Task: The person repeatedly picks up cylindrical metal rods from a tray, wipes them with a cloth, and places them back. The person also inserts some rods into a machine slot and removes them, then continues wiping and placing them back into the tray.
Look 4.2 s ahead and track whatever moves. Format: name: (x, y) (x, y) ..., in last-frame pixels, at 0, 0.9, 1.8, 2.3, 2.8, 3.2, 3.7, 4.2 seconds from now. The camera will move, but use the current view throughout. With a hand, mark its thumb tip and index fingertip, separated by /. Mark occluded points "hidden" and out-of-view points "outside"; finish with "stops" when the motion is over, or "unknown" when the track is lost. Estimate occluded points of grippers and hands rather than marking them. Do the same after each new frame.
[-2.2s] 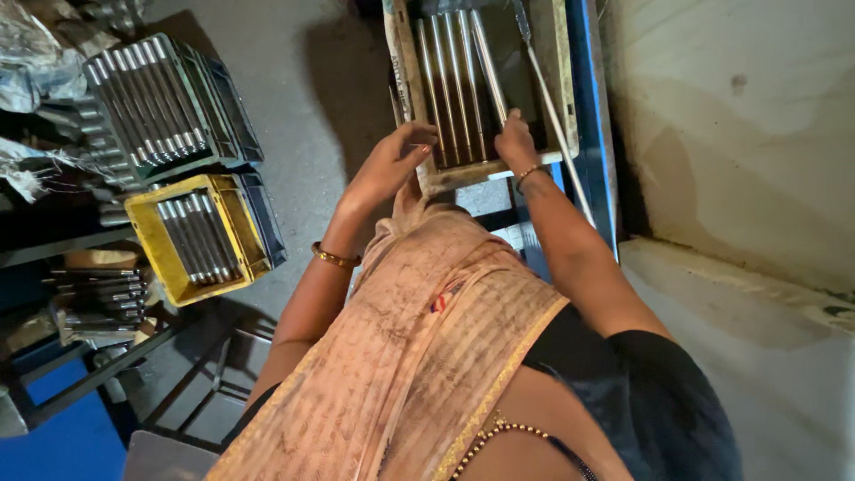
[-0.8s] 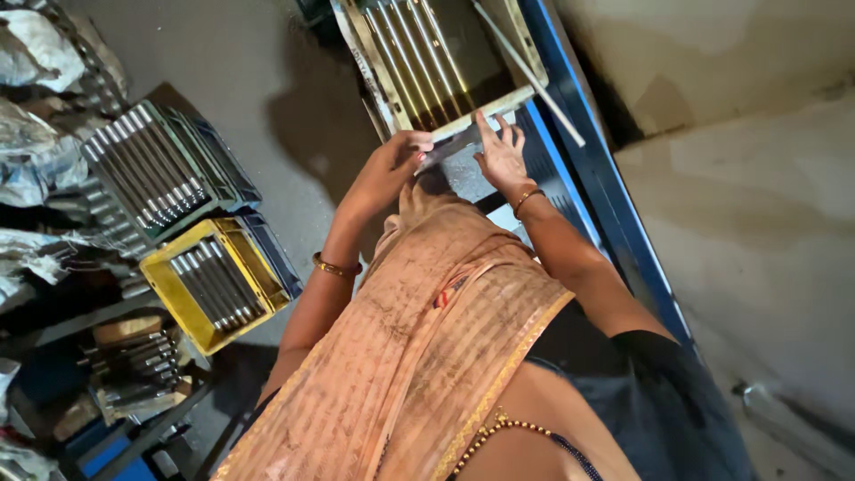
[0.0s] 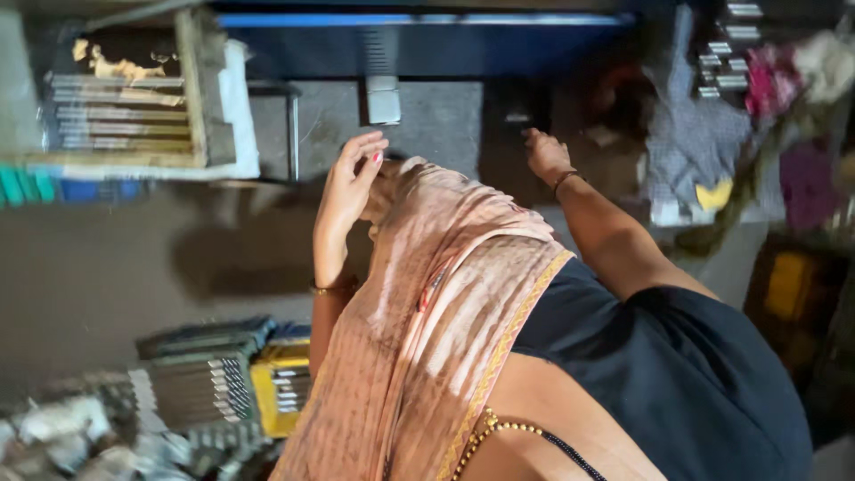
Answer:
olive green cloth: (735, 194) (686, 188) (726, 125) outside (828, 167) outside outside (852, 109)
beige and pink rag bundle: (798, 72) (798, 72) (798, 72) (789, 96) (800, 86) (681, 138) (669, 156) (622, 175)
left hand: (378, 156)/(378, 136) (502, 130)/(512, 115) (785, 23)/(791, 21) (843, 34)/(841, 26) (827, 61)/(832, 46) (822, 49)/(837, 34) (850, 108)/outside (806, 110)/(837, 83)
right hand: (525, 140)/(520, 130) (650, 168)/(680, 163) (610, 167)/(616, 149) (703, 105)/(716, 104) (683, 96)/(742, 78) (612, 141)/(624, 121) (645, 127)/(709, 122) (648, 180)/(664, 164)

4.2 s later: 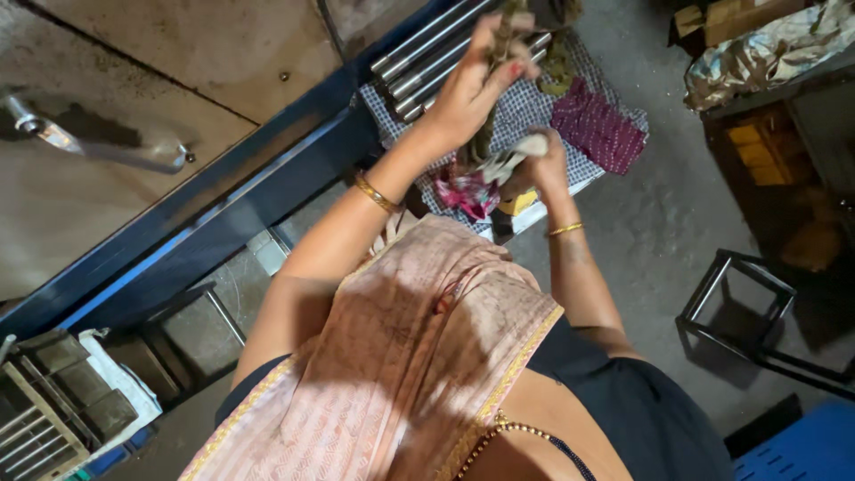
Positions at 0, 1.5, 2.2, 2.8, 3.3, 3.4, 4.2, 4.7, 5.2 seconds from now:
olive green cloth: (494, 80) (524, 129) (539, 180) (554, 138) stops
beige and pink rag bundle: (488, 176) (512, 65) (512, 65) (512, 65) (516, 50) (453, 136) (478, 167) (553, 139) (589, 83)
left hand: (520, 66)/(523, 26) (476, 195)/(467, 173) (446, 224)/(445, 214) (457, 211)/(455, 200) (428, 141)/(426, 127) (396, 126)/(415, 127) (460, 111)/(488, 132) (393, 121)/(398, 108) (142, 63)/(107, 24)
right hand: (529, 155)/(531, 132) (512, 136)/(515, 130) (563, 150)/(573, 140) (511, 129)/(531, 100) (463, 103)/(460, 96) (453, 163)/(445, 159) (487, 110)/(478, 126) (531, 112)/(542, 94) (341, 62)/(324, 24)

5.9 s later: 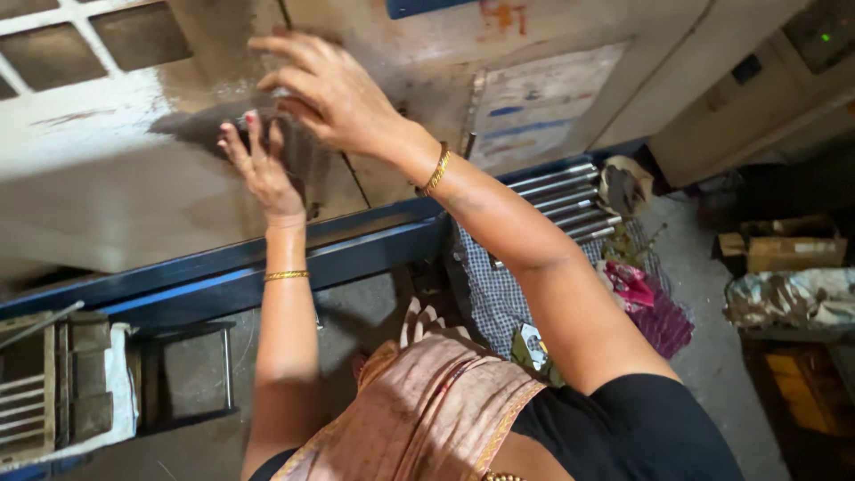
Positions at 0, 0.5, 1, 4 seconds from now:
sliding machine door with window and handle: (120, 134) (101, 108) (83, 126) outside
left hand: (277, 146)/(276, 120) (278, 163)/(292, 133) (268, 174)/(281, 143) (47, 221)/(18, 189)
right hand: (287, 108)/(272, 85) (285, 81)/(283, 20) (304, 78)/(300, 20) unknown

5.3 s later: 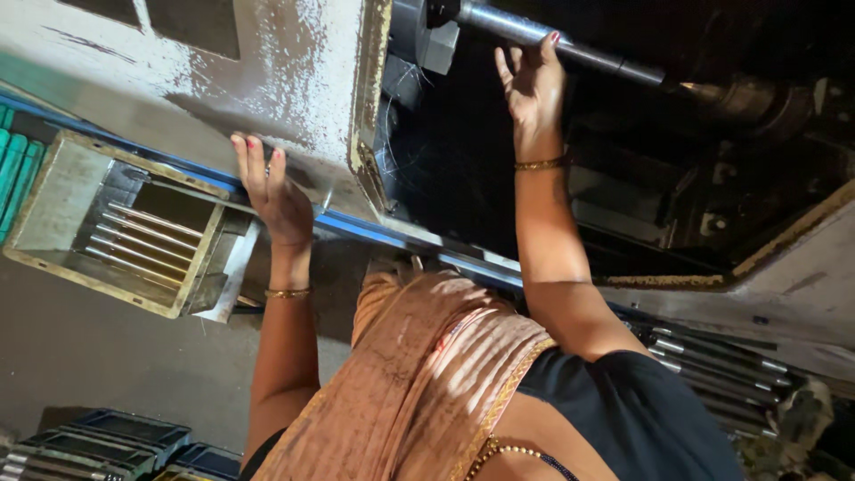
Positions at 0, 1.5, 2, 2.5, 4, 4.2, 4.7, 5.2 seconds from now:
polished steel rod: (561, 45) (506, 306) outside outside (693, 475) stops
dark steel rod with shiny ends: hidden hidden hidden hidden (659, 381) (659, 381) (717, 428) (744, 460)
left hand: (273, 168)/(279, 149) (277, 114)/(271, 75) unknown
right hand: (561, 22)/(529, 12) (506, 266)/(500, 274) (543, 440)/(538, 442) (631, 423)/(614, 419) (648, 426)/(663, 436) (650, 411)/(676, 398) (731, 434)/(758, 425) (754, 472)/(756, 459)

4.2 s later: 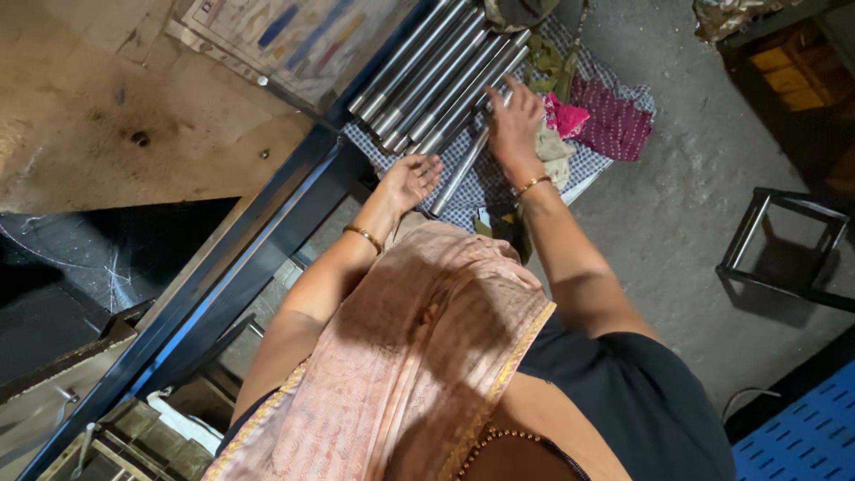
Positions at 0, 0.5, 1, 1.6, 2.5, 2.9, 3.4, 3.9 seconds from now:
dark steel rod with shiny ends: (474, 94) (529, 70) (553, 71) (318, 151) outside outside outside outside
left hand: (424, 155)/(433, 157) (498, 140)/(502, 100) (334, 226)/(334, 207) (291, 302)/(285, 283) outside outside outside outside
right hand: (494, 121)/(490, 91) (536, 62)/(534, 32) (555, 75)/(554, 60) (330, 154)/(314, 130) outside outside outside outside

